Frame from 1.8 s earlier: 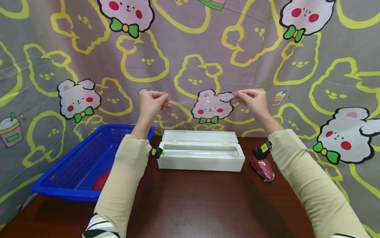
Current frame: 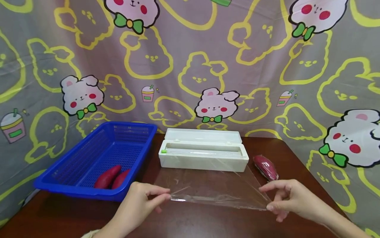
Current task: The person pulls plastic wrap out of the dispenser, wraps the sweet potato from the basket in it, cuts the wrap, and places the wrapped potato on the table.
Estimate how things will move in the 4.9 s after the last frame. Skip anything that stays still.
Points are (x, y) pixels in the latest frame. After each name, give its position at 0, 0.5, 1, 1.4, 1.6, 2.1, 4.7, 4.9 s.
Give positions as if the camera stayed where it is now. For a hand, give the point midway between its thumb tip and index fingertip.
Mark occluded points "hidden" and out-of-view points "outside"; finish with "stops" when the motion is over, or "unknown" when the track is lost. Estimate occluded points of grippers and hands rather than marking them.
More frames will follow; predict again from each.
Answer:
clear plastic wrap sheet: (213, 185) (208, 203) (206, 199) stops
red sweet potato: (107, 177) (107, 177) (107, 177) (107, 177) (107, 177) (107, 177) hidden (109, 168)
left hand: (171, 194) (169, 219) (167, 224) (167, 226) (168, 223) (162, 207) unknown
right hand: (265, 202) (253, 218) (246, 222) stops

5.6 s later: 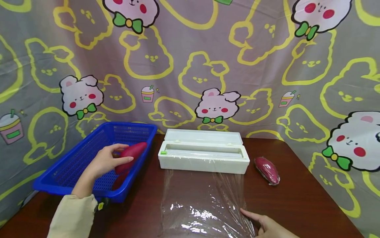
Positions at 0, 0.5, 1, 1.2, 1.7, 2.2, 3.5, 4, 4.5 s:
clear plastic wrap sheet: (204, 203) (205, 203) (205, 204) (205, 205) (206, 198) (205, 198) (206, 198) (206, 196) (205, 191)
red sweet potato: (130, 157) (156, 160) (190, 182) (201, 193) (205, 210) (204, 211) (204, 211) (204, 211) (205, 207)
left hand: (129, 153) (155, 158) (191, 181) (202, 191) (206, 208) (194, 200) (164, 233) (167, 231) (170, 217)
right hand: (245, 226) (245, 227) (246, 226) (246, 226) (246, 226) (246, 226) outside (251, 234) (253, 226)

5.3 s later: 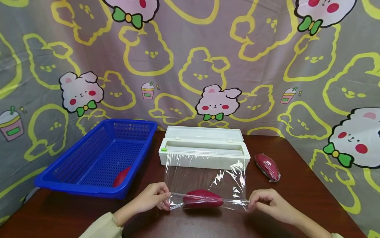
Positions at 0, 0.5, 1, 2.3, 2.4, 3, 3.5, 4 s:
clear plastic wrap sheet: (205, 183) (202, 182) (203, 181) (204, 179) (204, 178) (204, 174) (203, 171) (203, 165)
red sweet potato: (203, 199) (202, 193) (204, 194) (204, 186) (204, 185) (203, 182) (203, 176) (203, 167)
left hand: (170, 196) (170, 191) (171, 190) (179, 194) (179, 193) (179, 187) (179, 179) (183, 164)
right hand: (251, 206) (242, 197) (241, 190) (229, 197) (229, 196) (228, 188) (227, 174) (223, 168)

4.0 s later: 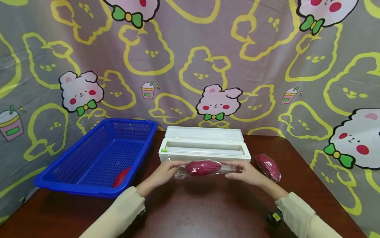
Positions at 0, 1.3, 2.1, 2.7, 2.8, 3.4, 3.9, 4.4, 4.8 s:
clear plastic wrap sheet: (204, 167) (204, 167) (203, 173) (201, 175) (200, 175) (185, 182) stops
red sweet potato: (203, 168) (202, 171) (202, 175) (202, 175) (202, 174) (193, 176) stops
left hand: (184, 165) (189, 171) (185, 171) (172, 149) (171, 149) stops
right hand: (224, 169) (217, 170) (216, 174) (218, 173) (219, 172) (196, 157) (171, 143) (165, 150) (165, 151)

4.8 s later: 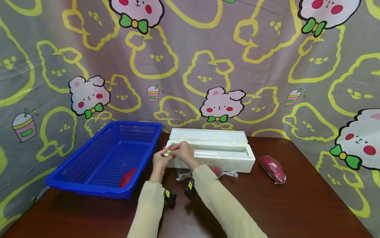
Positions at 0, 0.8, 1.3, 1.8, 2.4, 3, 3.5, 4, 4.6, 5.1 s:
green slide cutter: (169, 152) (169, 152) (171, 152) (171, 152) (173, 152) (175, 153) (181, 153) (181, 153) (185, 153) (192, 153)
right hand: (169, 152) (171, 153) (171, 153) (172, 153) (174, 154) (177, 154) (183, 154) (181, 154) (185, 154) (192, 154)

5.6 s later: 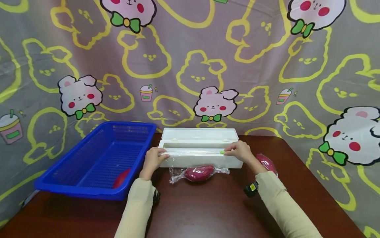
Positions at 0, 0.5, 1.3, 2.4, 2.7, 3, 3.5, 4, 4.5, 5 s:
clear plastic wrap sheet: (199, 172) (199, 172) (199, 172) (199, 172) (199, 172) (197, 176) (199, 175) (199, 178) (199, 191) (202, 198)
red sweet potato: (200, 173) (200, 173) (200, 173) (200, 173) (200, 173) (198, 176) (199, 175) (197, 178) (198, 194) (204, 202)
green slide cutter: (223, 152) (222, 152) (240, 152) (239, 152) (242, 154) stops
left hand: (168, 154) (167, 154) (167, 154) (172, 154) (170, 153) (182, 168) (190, 178) (190, 178) (188, 193) (186, 200)
right hand: (223, 153) (220, 153) (241, 154) (237, 152) (229, 157) (217, 164) (204, 174) (209, 179) (214, 194) (218, 202)

